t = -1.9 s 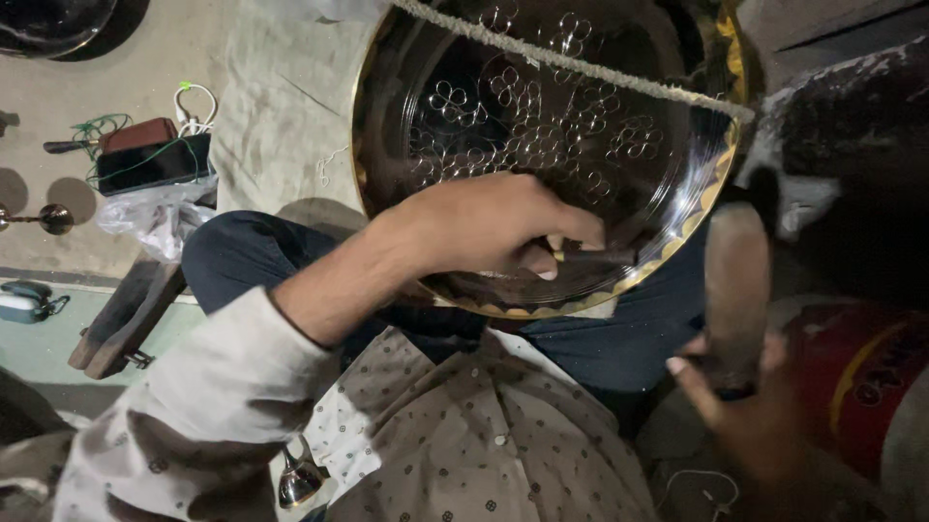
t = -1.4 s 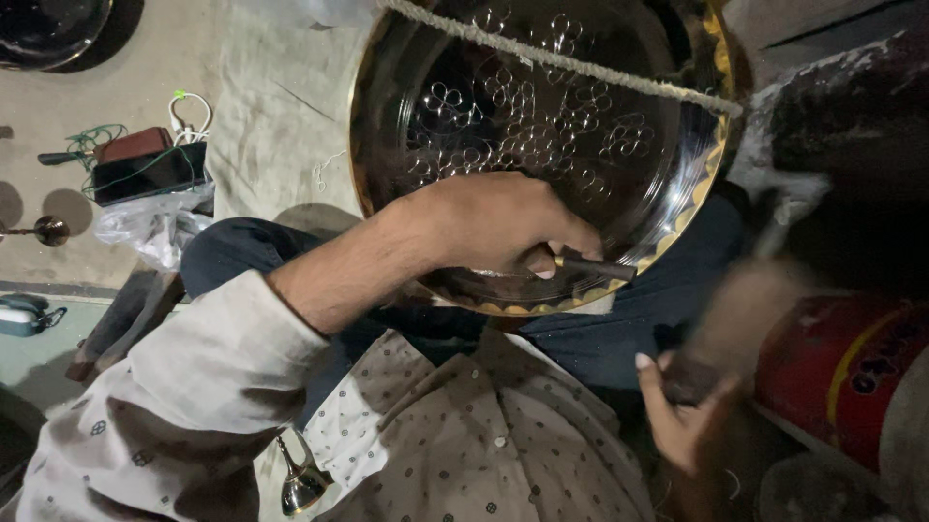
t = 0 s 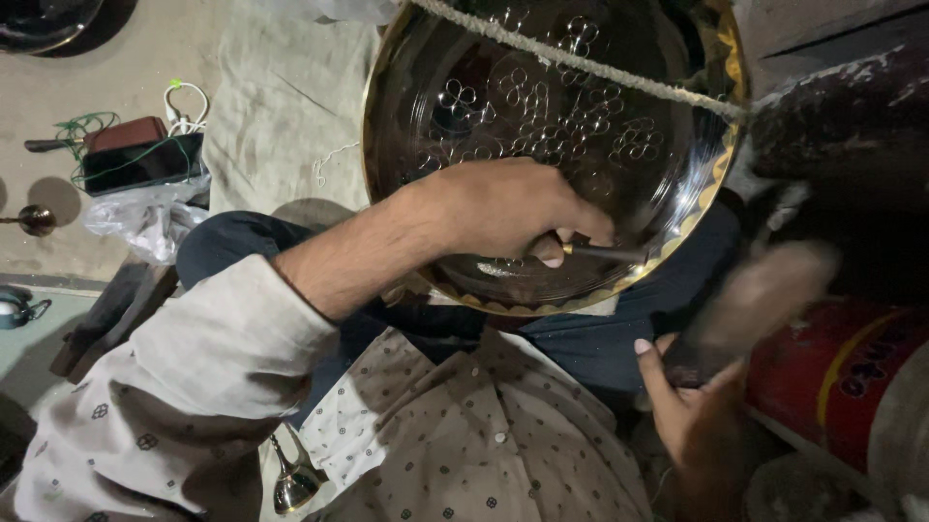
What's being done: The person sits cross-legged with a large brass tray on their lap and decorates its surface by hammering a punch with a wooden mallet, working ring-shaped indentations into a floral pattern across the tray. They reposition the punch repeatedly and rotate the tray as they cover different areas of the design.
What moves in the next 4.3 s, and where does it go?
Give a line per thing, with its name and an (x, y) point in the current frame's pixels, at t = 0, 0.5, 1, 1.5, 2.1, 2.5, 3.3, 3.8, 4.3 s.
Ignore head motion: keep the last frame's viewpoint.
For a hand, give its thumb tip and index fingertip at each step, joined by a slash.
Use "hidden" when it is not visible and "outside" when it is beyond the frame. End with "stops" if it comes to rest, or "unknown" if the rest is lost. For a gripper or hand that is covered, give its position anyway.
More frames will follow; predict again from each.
wooden mallet: (748, 312) (684, 289) (775, 260) (693, 272) (697, 289) (678, 310) (704, 248) (652, 153) (624, 89)
dark metal punch: (592, 251) (583, 239) (578, 226) (583, 234) (578, 243) (580, 256) (504, 202) (481, 198) (476, 210)
left hand: (559, 265)/(612, 241) (558, 258)/(605, 221) (554, 246)/(586, 213) (560, 253)/(596, 219) (558, 262)/(593, 233) (553, 274)/(602, 239) (533, 221)/(500, 171) (513, 215)/(470, 177) (511, 225)/(466, 194)
right hand: (642, 353)/(694, 339) (665, 341)/(706, 320) (685, 333)/(715, 308) (689, 328)/(721, 307) (689, 346)/(727, 323) (661, 361)/(687, 350) (700, 321)/(723, 282) (743, 182)/(705, 144) (728, 152)/(691, 108)

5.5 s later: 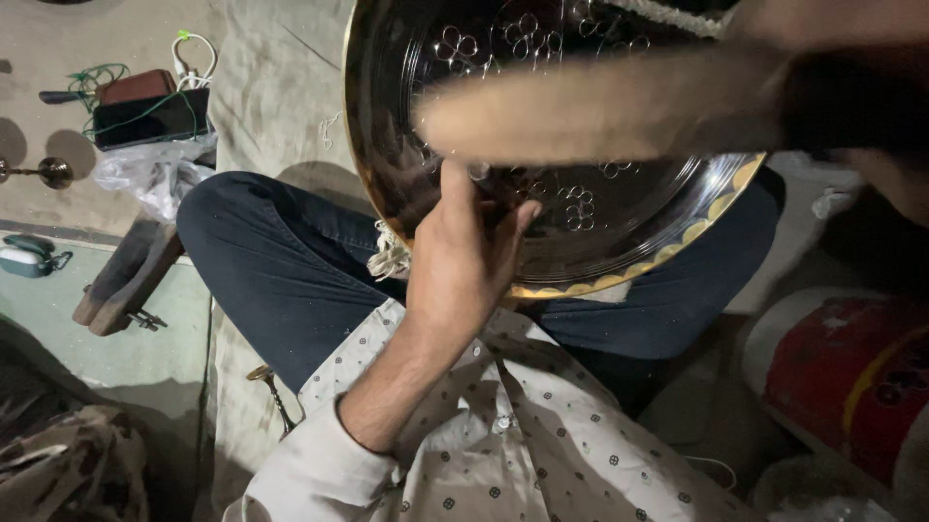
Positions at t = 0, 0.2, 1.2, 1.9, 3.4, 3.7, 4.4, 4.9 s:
wooden mallet: (668, 104) (659, 97) (691, 133) (697, 98) (783, 147) (754, 324) (780, 356) (772, 366)
dark metal punch: (489, 188) (490, 187) (507, 202) (530, 203) (518, 165) (625, 240) (634, 264) (624, 271)
left hand: (530, 209)/(484, 166) (530, 207)/(481, 164) (543, 221)/(507, 178) (553, 231)/(532, 181) (565, 207)/(537, 137) (597, 262)/(640, 231) (597, 275)/(655, 263) (590, 278)/(640, 271)
right hand: (764, 150)/(736, 97) (763, 155)/(739, 101) (772, 176)/(755, 121) (778, 187)/(767, 131) (781, 300)/(793, 245) (657, 413)/(681, 390) (655, 387)/(691, 377) (661, 392)/(697, 388)

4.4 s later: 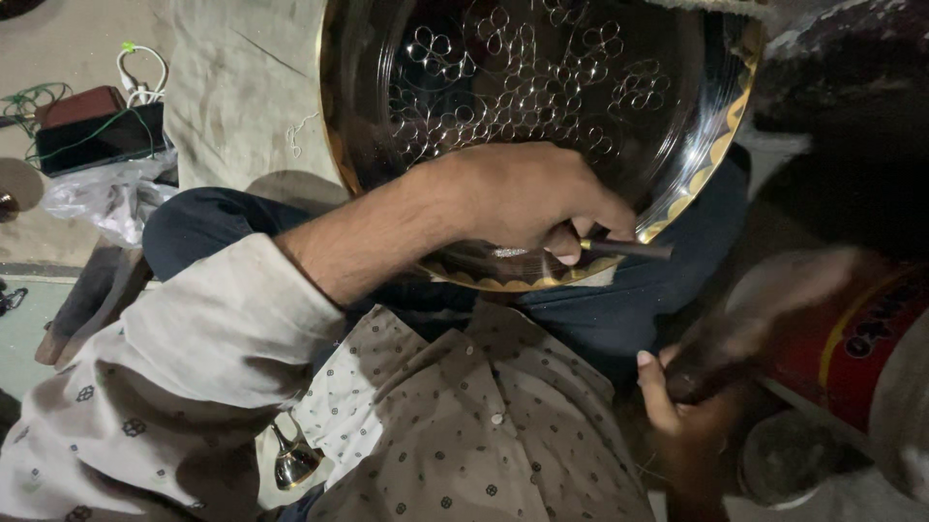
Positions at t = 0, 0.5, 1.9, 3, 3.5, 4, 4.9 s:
wooden mallet: (755, 322) (748, 332) (718, 223) (715, 277) (698, 300) (740, 347) (708, 318)
dark metal punch: (613, 246) (604, 254) (586, 202) (606, 231) (603, 235) (604, 256) (605, 254)
left hand: (578, 261)/(633, 244) (571, 264)/(619, 253) (564, 226)/(589, 187) (575, 251)/(635, 208) (570, 255)/(626, 224) (579, 249)/(634, 251) (577, 249)/(625, 254)
right hand: (642, 364)/(675, 351) (647, 369)/(681, 361) (731, 302)/(762, 247) (660, 354)/(700, 314) (662, 359)/(703, 343) (644, 363)/(671, 357) (640, 356)/(649, 355)

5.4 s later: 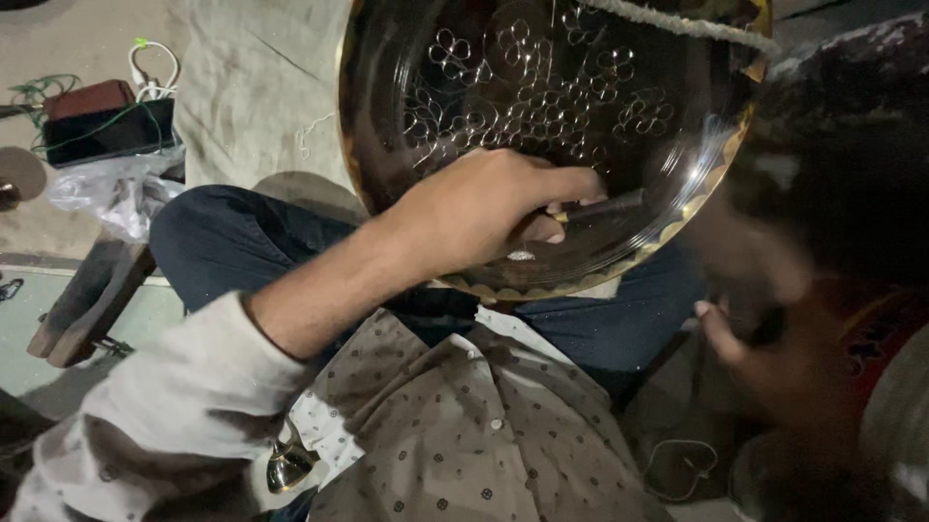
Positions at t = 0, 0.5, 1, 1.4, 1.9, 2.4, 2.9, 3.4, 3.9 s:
wooden mallet: (748, 268) (753, 106) (743, 267) (684, 310) (671, 343) (731, 344) (758, 286) (749, 151) (733, 204)
dark metal punch: (586, 212) (533, 189) (596, 220) (598, 237) (587, 272) (594, 256) (591, 231) (554, 180) (575, 191)
left hand: (564, 232)/(599, 192) (539, 219)/(523, 185) (571, 251)/(624, 210) (562, 257)/(624, 220) (558, 263)/(599, 271) (560, 262)/(617, 251) (556, 234)/(615, 218) (536, 214)/(539, 177) (562, 223)/(590, 166)
right hand: (703, 315)/(741, 265) (749, 244)/(767, 187) (675, 356)/(707, 332) (645, 362)/(682, 346) (624, 376)/(659, 361) (627, 371)/(635, 374) (658, 340)/(688, 334) (745, 272)/(780, 212) (727, 307)/(783, 232)

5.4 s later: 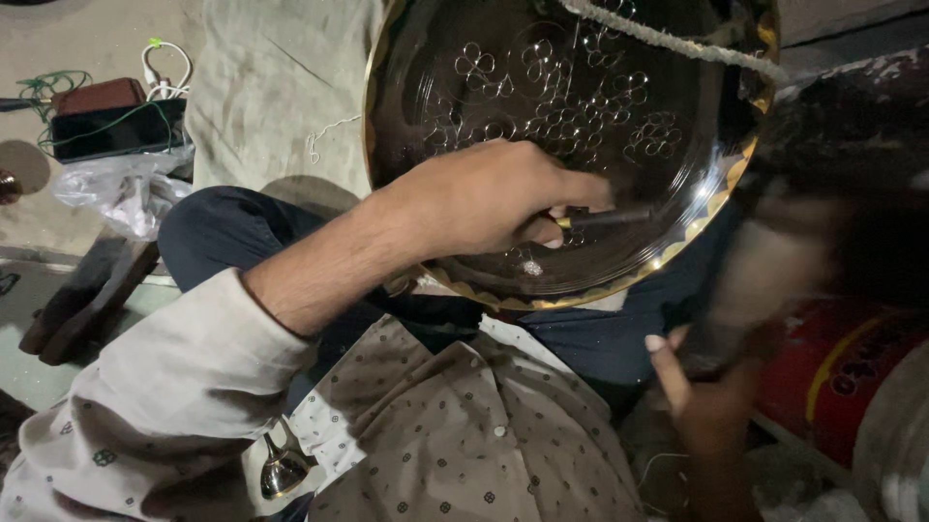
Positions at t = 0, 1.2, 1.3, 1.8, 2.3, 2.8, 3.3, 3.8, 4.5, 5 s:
wooden mallet: (748, 287) (769, 212) (705, 247) (683, 310) (760, 257) (801, 129) (716, 180) (673, 295) (733, 270) (750, 191)
dark metal punch: (592, 220) (581, 203) (588, 227) (585, 257) (578, 199) (545, 183) (566, 198) (582, 251) (571, 217) (561, 193)
left hand: (565, 241)/(614, 203) (541, 220)/(597, 188) (549, 231)/(609, 206) (554, 256)/(610, 245) (561, 226)/(592, 178) (517, 218)/(555, 166) (518, 226)/(564, 180) (550, 243)/(602, 240) (548, 229)/(595, 195) (518, 221)/(559, 179)
right hand: (654, 342)/(689, 325) (729, 309)/(771, 240) (711, 323)/(741, 271) (645, 356)/(692, 325) (673, 311)/(709, 284) (727, 263)/(755, 230) (744, 271)/(768, 213) (651, 345)/(687, 316) (658, 322)/(685, 301) (691, 281)/(725, 232)

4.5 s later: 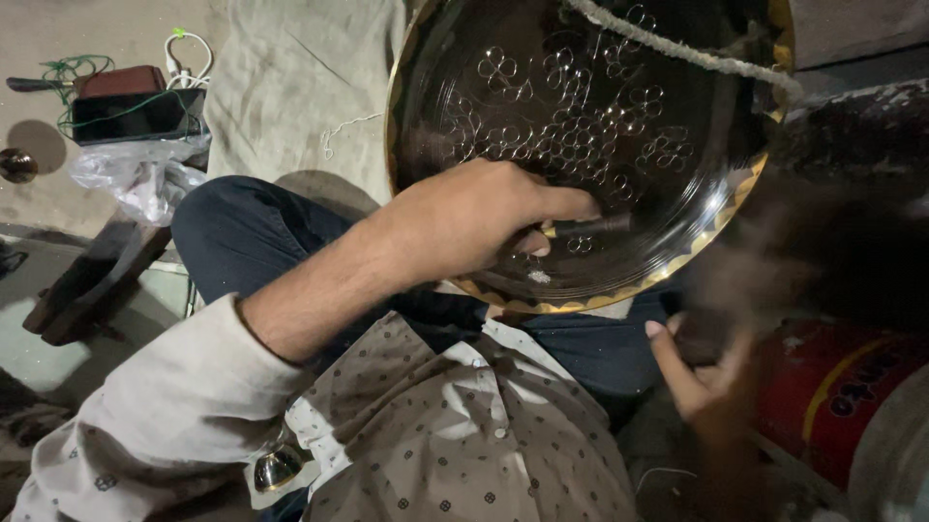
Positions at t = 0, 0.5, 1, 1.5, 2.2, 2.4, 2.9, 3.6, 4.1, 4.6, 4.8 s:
wooden mallet: (733, 290) (754, 212) (739, 227) (696, 198) (751, 205) (772, 273) (698, 360) (717, 400) (684, 326) (703, 285) (708, 265)
dark metal punch: (575, 228) (566, 204) (528, 189) (539, 210) (587, 227) (597, 246) (595, 292) (597, 286) (588, 272) (587, 243) (577, 221)
left hand: (552, 239)/(600, 207) (522, 229)/(565, 190) (555, 233)/(540, 167) (551, 245)/(544, 185) (570, 252)/(611, 204) (569, 262)/(627, 223) (541, 292)/(620, 286) (565, 279)/(627, 286) (564, 275)/(622, 260) (560, 262)/(598, 227) (558, 251)/(588, 202)
right hand: (656, 338)/(685, 319) (691, 298)/(727, 251) (717, 322)/(763, 237) (726, 271)/(754, 200) (762, 305)/(808, 237) (722, 348)/(765, 302) (642, 383)/(672, 380) (619, 393)/(642, 383) (635, 369)/(669, 359) (711, 356)/(745, 305) (728, 339)/(756, 279)

